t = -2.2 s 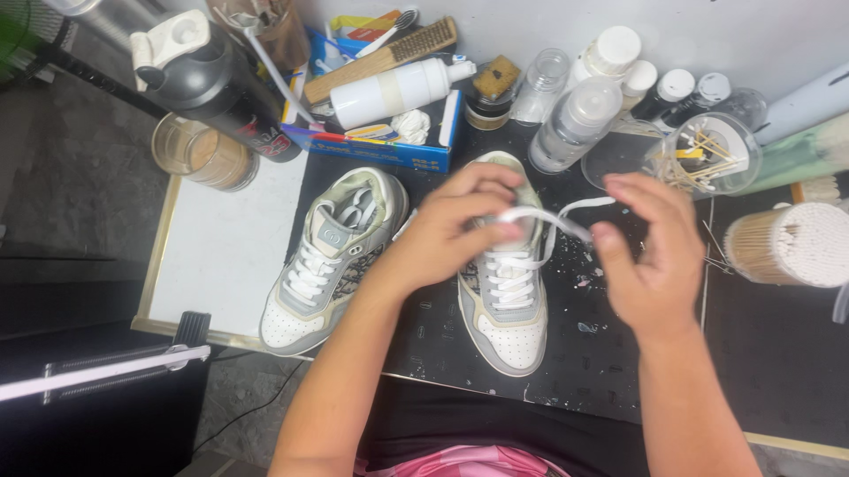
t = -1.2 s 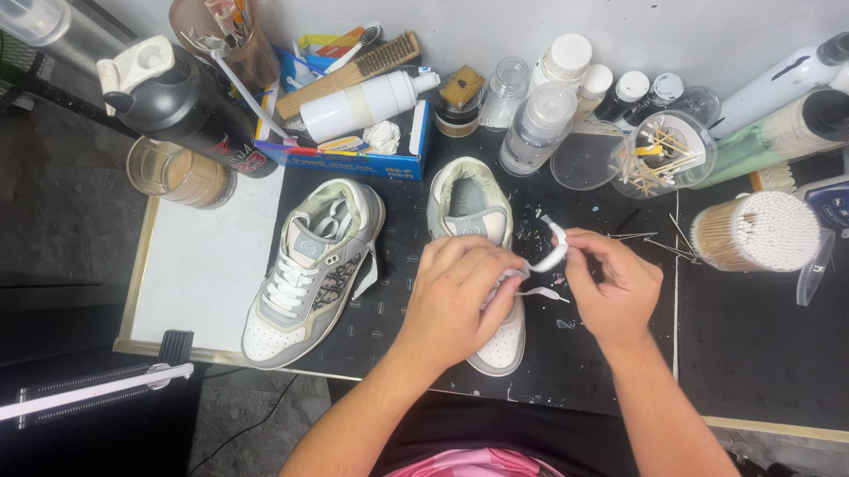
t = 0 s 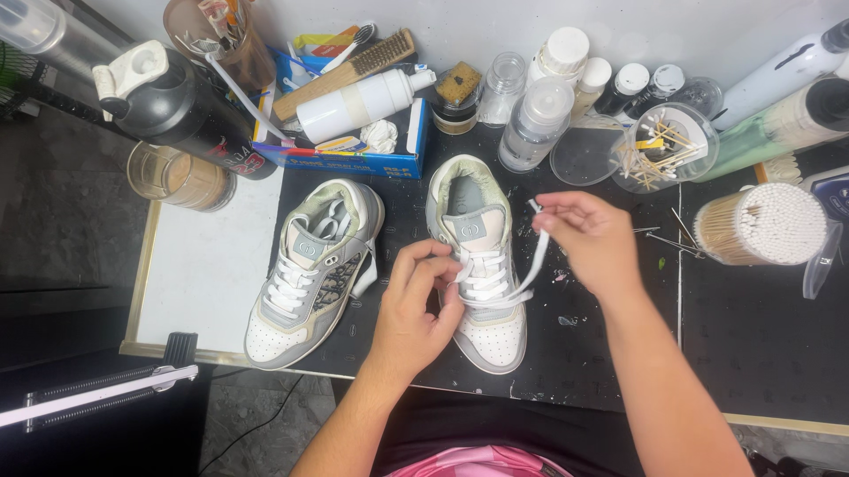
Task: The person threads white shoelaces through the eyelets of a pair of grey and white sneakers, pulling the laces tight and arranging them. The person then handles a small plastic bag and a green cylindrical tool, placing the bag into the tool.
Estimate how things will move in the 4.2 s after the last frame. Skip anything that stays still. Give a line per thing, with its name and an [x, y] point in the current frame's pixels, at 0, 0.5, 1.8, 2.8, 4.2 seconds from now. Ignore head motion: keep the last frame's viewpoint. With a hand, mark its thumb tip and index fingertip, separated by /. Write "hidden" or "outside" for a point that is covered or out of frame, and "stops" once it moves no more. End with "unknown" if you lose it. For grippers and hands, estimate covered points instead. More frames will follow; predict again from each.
white shoelace: [494, 278] [493, 270] [492, 273] [472, 255] [469, 246]
left hand: [453, 290]/[455, 268] [441, 271]/[452, 255] [486, 238]/[484, 225] [251, 155]/[246, 153] [435, 168]/[429, 130]
right hand: [539, 216]/[542, 201] [596, 220]/[595, 211] [510, 252]/[488, 219] [509, 232]/[497, 226] [468, 206]/[471, 195]

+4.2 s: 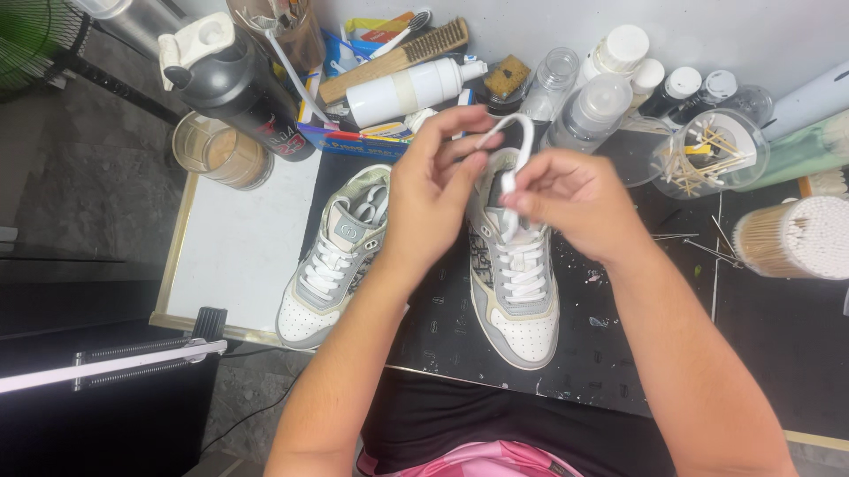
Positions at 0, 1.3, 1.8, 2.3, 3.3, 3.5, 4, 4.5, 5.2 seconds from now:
grey and white sneaker: [513, 265] [511, 263] [495, 278] [494, 276] [501, 277] [501, 284] [500, 281] [498, 275] [528, 253]
grey and white sneaker: [338, 256] [338, 256] [338, 256] [338, 256] [338, 256] [338, 256] [338, 256] [338, 256] [354, 265]
white shoelace: [517, 238] [517, 256] [503, 286] [504, 282] [510, 287] stops
small white wipe: [390, 316] [390, 316] [390, 316] hidden hidden hidden hidden [391, 320] [469, 359]
left hand: [488, 159]/[485, 121] [507, 245]/[506, 220] [500, 266]/[506, 241] [498, 265]/[503, 238] [491, 235]/[493, 209] [488, 233]/[490, 221] [496, 209]/[490, 201] [380, 232]/[370, 206] [352, 316]/[330, 241]
right hand: [513, 200]/[516, 189] [534, 219]/[524, 208] [524, 230]/[517, 233] [531, 208]/[527, 196] [520, 233]/[521, 215] [519, 255]/[517, 237] [531, 263]/[527, 250] [528, 240]/[524, 217] [572, 238]/[580, 230]

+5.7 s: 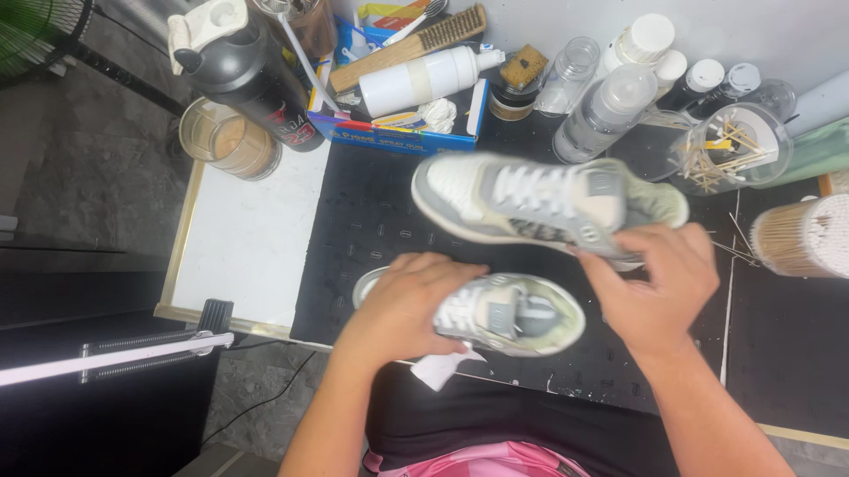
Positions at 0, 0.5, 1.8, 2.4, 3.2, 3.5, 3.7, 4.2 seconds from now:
grey and white sneaker: [547, 205] [501, 223] [391, 184] stops
grey and white sneaker: [471, 313] [507, 298] [427, 285] [423, 276] stops
left hand: [461, 354]/[485, 270] [501, 339]/[507, 281] [520, 286]/[525, 245] [504, 247]/[507, 238] [624, 348]/[611, 345] [639, 344]/[632, 347] [642, 344]/[641, 346] [650, 346]/[651, 345]
right hand: [582, 250]/[617, 246] [565, 281]/[561, 262] [508, 295]/[527, 224] outside outside outside outside outside

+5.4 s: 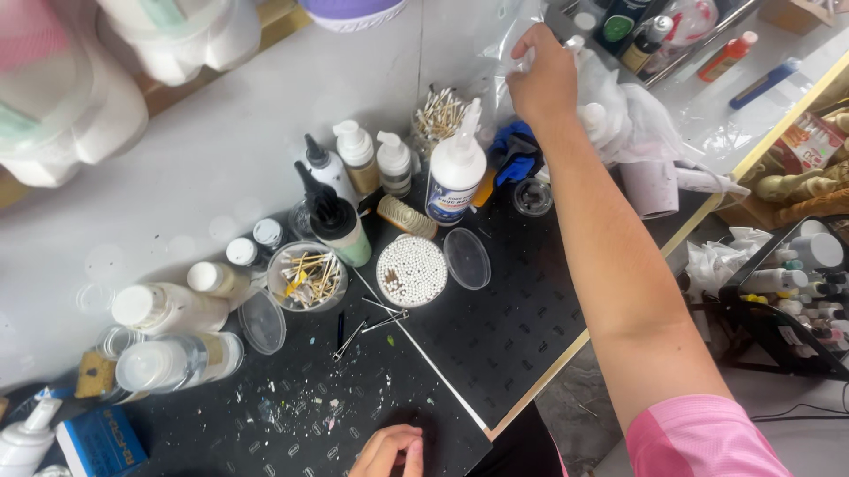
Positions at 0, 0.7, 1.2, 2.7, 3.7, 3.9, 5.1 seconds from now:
bunch of clear plastic bags: [511, 56] [428, 338] outside [205, 457] outside outside outside
green hand pump with black nozzle: [337, 225] [337, 225] [337, 225] [337, 225] [385, 244] [396, 382] outside
left hand: [415, 437]/[413, 443] outside/[372, 403] outside [233, 467]/[190, 453] outside outside outside/[275, 476]
right hand: [513, 76]/[525, 54] [452, 377]/[451, 344] outside outside/[271, 461] [358, 278]/[357, 247] [358, 418]/[350, 381] [328, 473]/outside

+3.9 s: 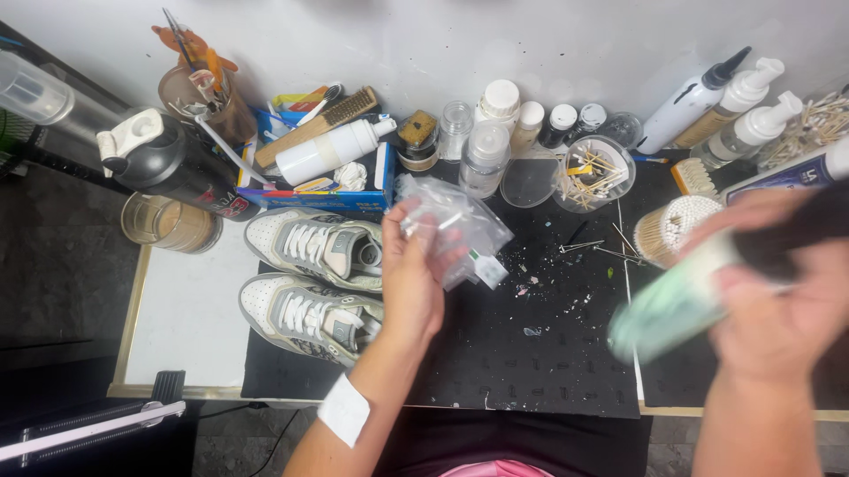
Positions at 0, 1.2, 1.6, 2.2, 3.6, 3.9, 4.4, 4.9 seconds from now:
small white wipe: [344, 409] [375, 368] stops
clear inflatable plastic bag: hidden [545, 235] [498, 269] [499, 260] [509, 266] stops
green hand pump with black nozzle: [710, 281] [552, 341] [561, 338] [581, 361] [542, 382] [538, 392] stops
left hand: [429, 221]/[420, 202] [496, 298]/[499, 277] [485, 271]/[472, 266] [504, 281]/[492, 249] [473, 255]/[498, 261] [484, 254]/[501, 258] [489, 256]/[502, 259] [507, 275]/[497, 253]
right hand: [728, 272]/[725, 241] [569, 303]/[516, 287] [566, 298]/[535, 283] [555, 304]/[542, 285] [519, 317]/[512, 282] [519, 321]/[512, 286] [527, 316]/[519, 290] [525, 315]/[517, 289]

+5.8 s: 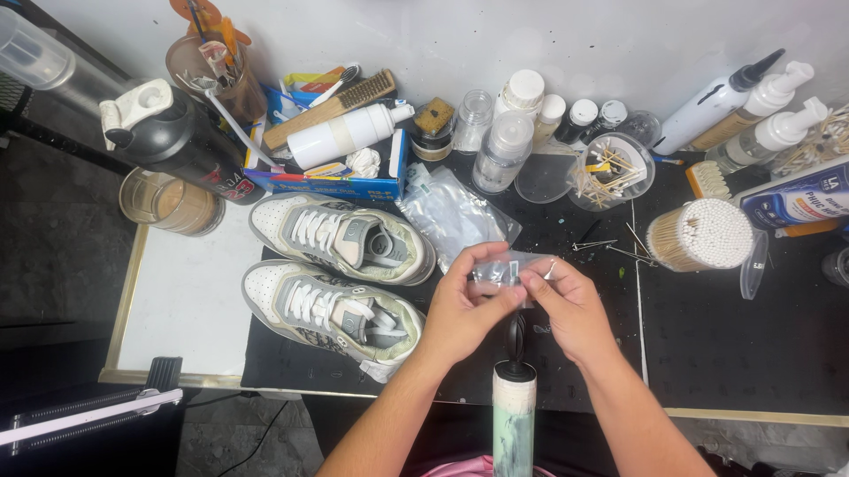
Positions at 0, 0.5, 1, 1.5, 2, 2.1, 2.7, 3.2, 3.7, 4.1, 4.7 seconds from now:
grey and white sneaker: [342, 238] [342, 238] [342, 238] [342, 238] [342, 238] [342, 238] [342, 238] [336, 242] [293, 249] [283, 247] [283, 247]
grey and white sneaker: [334, 311] [334, 311] [334, 311] [334, 311] [334, 311] [334, 311] [334, 311] [323, 316] [299, 325] [290, 320] [290, 320]
clear inflatable plastic bag: [513, 270] [521, 277] [533, 281] [541, 276] [547, 287] [544, 289] [547, 277] [571, 254] [541, 253] [567, 252] [663, 258]
green hand pump with black nozzle: [515, 395] [518, 399] [520, 401] [522, 396] [521, 403] [522, 404] [529, 397] [505, 374] [479, 367] [467, 349] [488, 357]
left hand: [520, 296]/[505, 247] [525, 301]/[509, 250] [527, 318]/[511, 254] [526, 290]/[503, 240] [529, 303]/[504, 256] [530, 307]/[504, 262] [530, 334]/[496, 291] [363, 324]/[380, 267] [337, 299]/[345, 278] [458, 402]/[432, 337] [471, 398]/[466, 342]
right hand: [528, 278]/[523, 281] [535, 291]/[530, 293] [537, 298]/[536, 298] [550, 291]/[544, 291] [548, 306]/[534, 294] [547, 308]/[535, 304] [532, 281]/[510, 294] [547, 249]/[553, 285] [522, 245]/[527, 279] [544, 240]/[540, 277] [584, 267]/[571, 306]

